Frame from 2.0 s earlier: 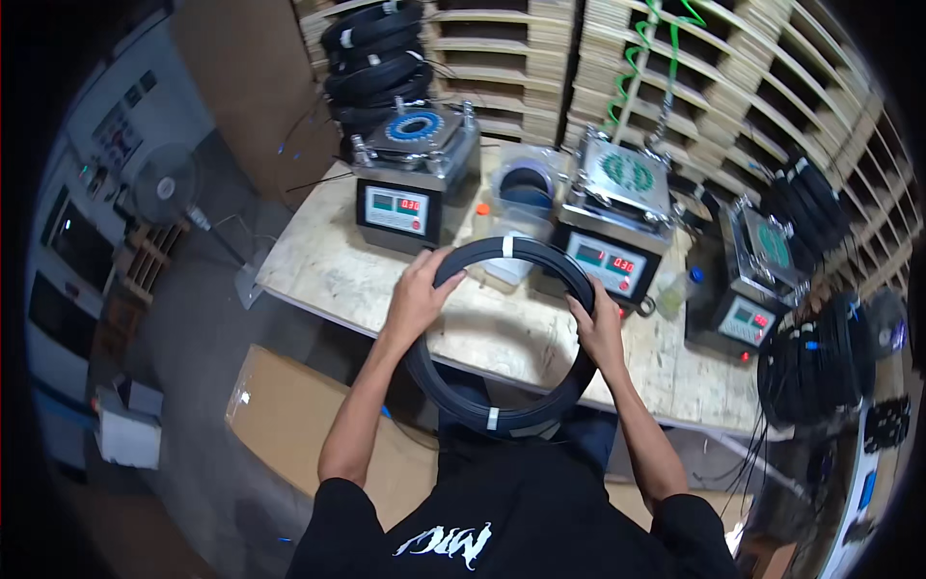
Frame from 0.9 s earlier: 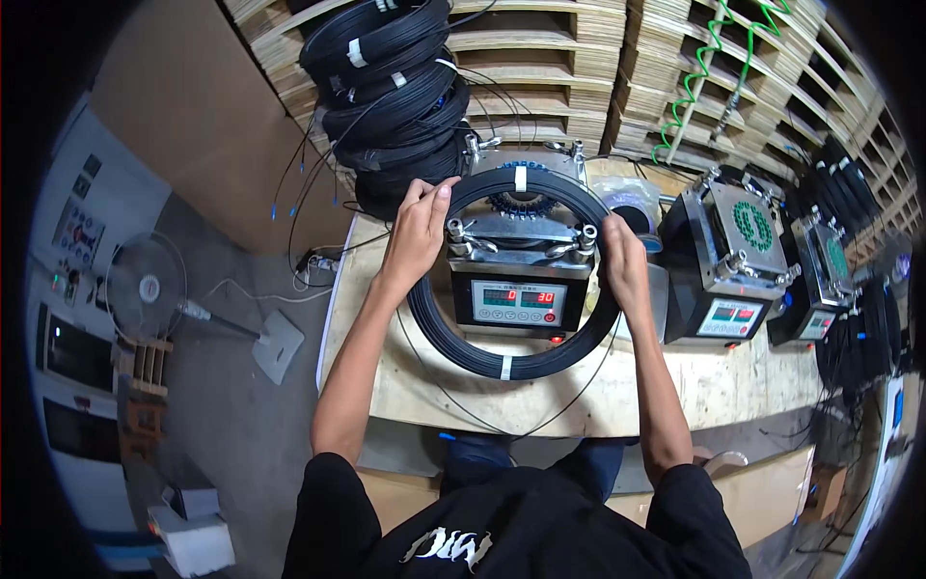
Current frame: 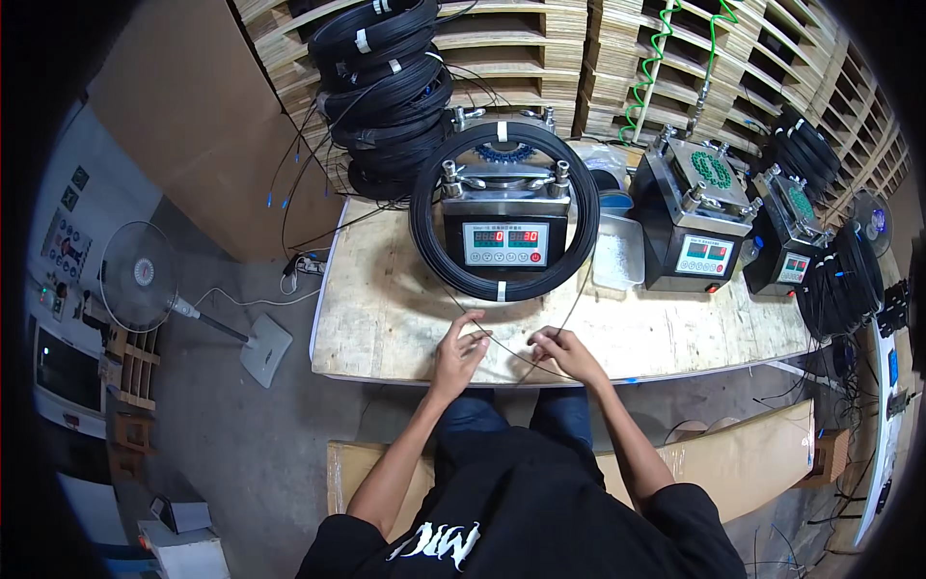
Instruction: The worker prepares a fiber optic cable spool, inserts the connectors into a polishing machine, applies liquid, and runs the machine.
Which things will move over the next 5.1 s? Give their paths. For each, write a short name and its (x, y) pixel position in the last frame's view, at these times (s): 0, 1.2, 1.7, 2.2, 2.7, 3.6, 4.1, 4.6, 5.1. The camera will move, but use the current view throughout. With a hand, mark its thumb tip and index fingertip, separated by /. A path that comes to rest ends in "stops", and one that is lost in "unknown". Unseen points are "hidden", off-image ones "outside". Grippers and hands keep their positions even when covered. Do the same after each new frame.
left hand: (487, 343)/(482, 316) (402, 168)/(400, 164) (395, 174)/(404, 168) (400, 190)/(406, 177) (375, 187)/(356, 166) (479, 121)/(479, 117) (482, 124)/(481, 116) (478, 127)/(477, 121) (472, 126)/(472, 120)
right hand: (538, 336)/(532, 345) (600, 152)/(603, 144) (544, 236)/(535, 236) (550, 310)/(538, 312) (678, 257)/(682, 246) (532, 121)/(528, 114) (520, 123)/(521, 119) (519, 128)/(526, 123) (516, 131)/(525, 131)

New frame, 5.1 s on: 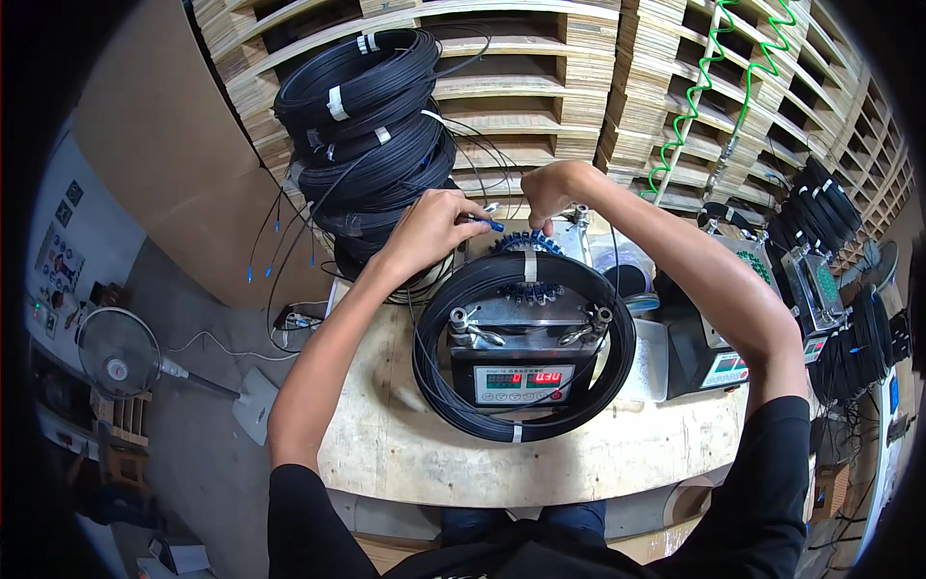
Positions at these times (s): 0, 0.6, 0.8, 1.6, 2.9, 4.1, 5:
left hand: (484, 230)/(484, 217) (488, 229)/(485, 217) (483, 231)/(482, 216) (492, 227)/(486, 219) (521, 225)/(522, 220) (520, 183)/(514, 198) (452, 177)/(498, 198)
right hand: (537, 228)/(548, 227) (534, 227)/(547, 231) (530, 238)/(540, 235) (541, 237)/(530, 225) (545, 237)/(538, 222) (550, 204)/(550, 221) (588, 198)/(579, 205)

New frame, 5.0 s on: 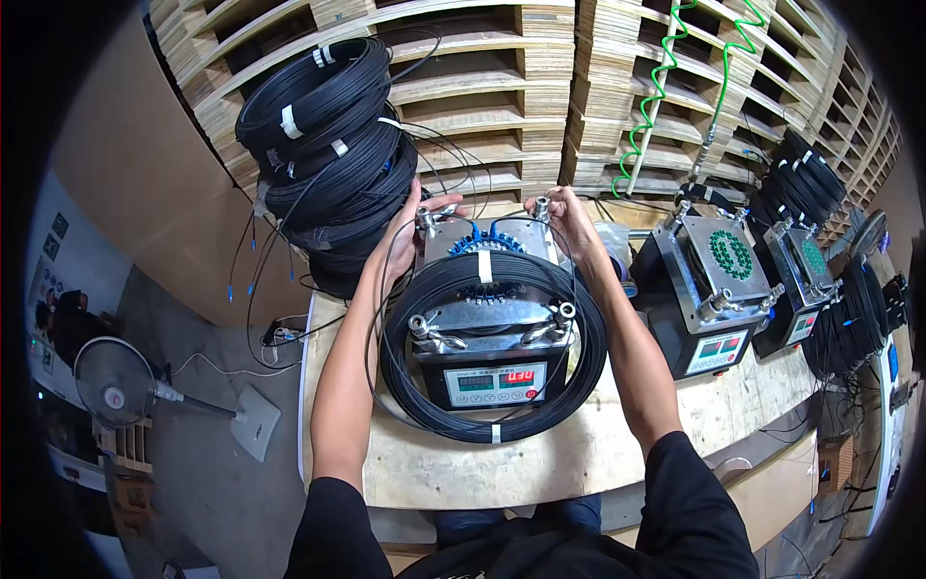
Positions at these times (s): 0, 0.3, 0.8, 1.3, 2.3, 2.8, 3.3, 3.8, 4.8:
left hand: (413, 182)/(461, 199) (412, 184)/(460, 199) (407, 187)/(453, 202) (419, 181)/(464, 199) (416, 204)/(420, 201) (413, 203)/(419, 199) (401, 260)/(396, 239) (469, 352)/(447, 342) (411, 349)/(396, 349)
right hand: (554, 190)/(546, 198) (560, 192)/(549, 196) (562, 182)/(548, 195) (563, 184)/(549, 196) (557, 186)/(541, 201) (568, 188)/(552, 201) (574, 197)/(568, 200) (581, 333)/(566, 312) (591, 328)/(581, 320)

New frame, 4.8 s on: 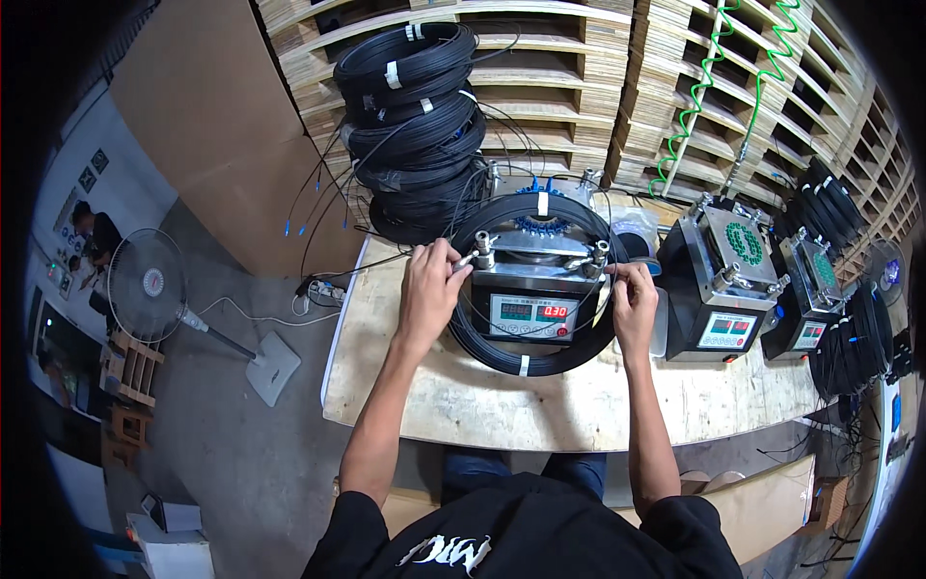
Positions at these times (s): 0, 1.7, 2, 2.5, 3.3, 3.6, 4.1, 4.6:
right hand: (620, 278)/(612, 270) (621, 278)/(619, 273) (623, 267)/(626, 290) (628, 267)/(626, 265) (626, 261)/(621, 262) (625, 263)/(618, 267) (613, 316)/(616, 310) (534, 375)/(551, 335)

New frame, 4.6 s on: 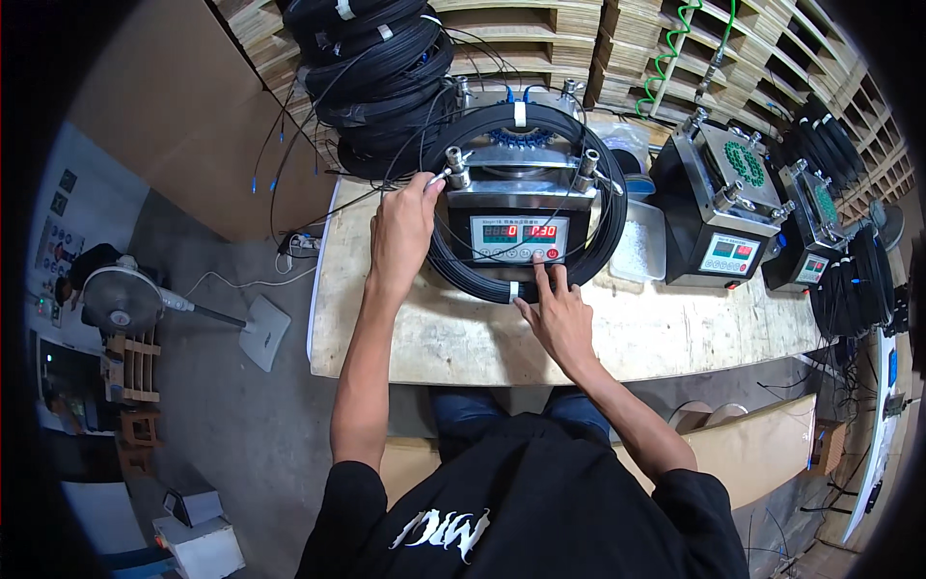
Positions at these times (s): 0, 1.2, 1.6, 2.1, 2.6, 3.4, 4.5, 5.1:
left hand: (438, 180)/(433, 183) (441, 179)/(433, 179) (442, 187)/(425, 182) (429, 79)/(431, 95) (447, 83)/(457, 84) (386, 194)/(411, 187) (413, 215)/(422, 197) (374, 205)/(422, 187)
right hand: (526, 301)/(541, 257) (610, 199)/(622, 186) (621, 186)/(616, 190) (602, 81)/(588, 87) (582, 77)/(579, 90) (642, 182)/(617, 175) (573, 228)/(590, 202) (651, 204)/(642, 187)

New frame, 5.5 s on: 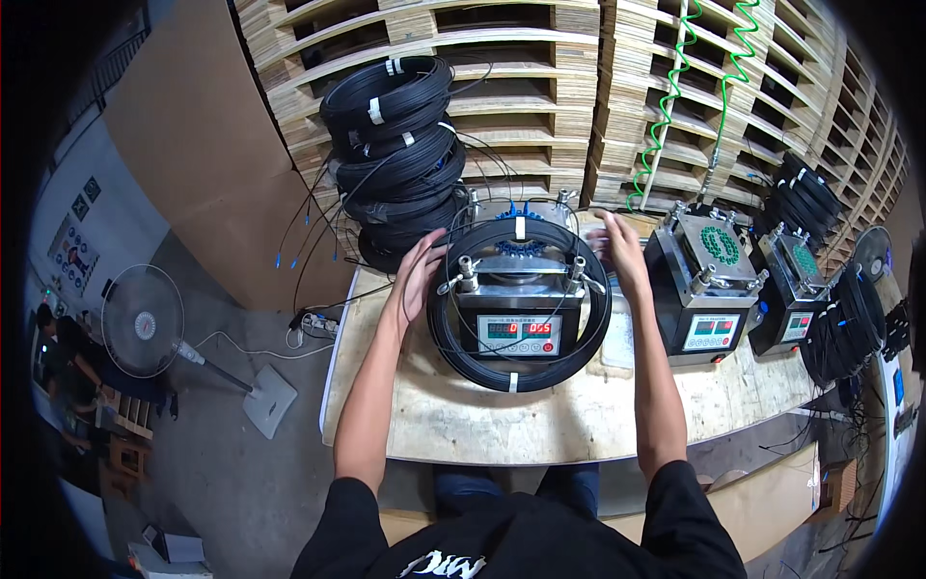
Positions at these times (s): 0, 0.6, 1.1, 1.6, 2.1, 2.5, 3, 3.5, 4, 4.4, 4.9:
left hand: (426, 236)/(441, 233) (454, 208)/(469, 212) (403, 198)/(449, 191) (409, 199)/(449, 195) (413, 201)/(453, 203) (456, 206)/(468, 202) (446, 209)/(454, 201) (451, 207)/(462, 198) stops
right hand: (609, 215)/(595, 215) (588, 192)/(566, 203) (604, 191)/(580, 192) (593, 186)/(575, 183) (597, 190)/(578, 187) (587, 188)/(576, 180) (588, 195)/(577, 188) (591, 196)/(583, 191) (592, 200)/(584, 189) (576, 191)/(570, 187) (602, 191)/(584, 189)

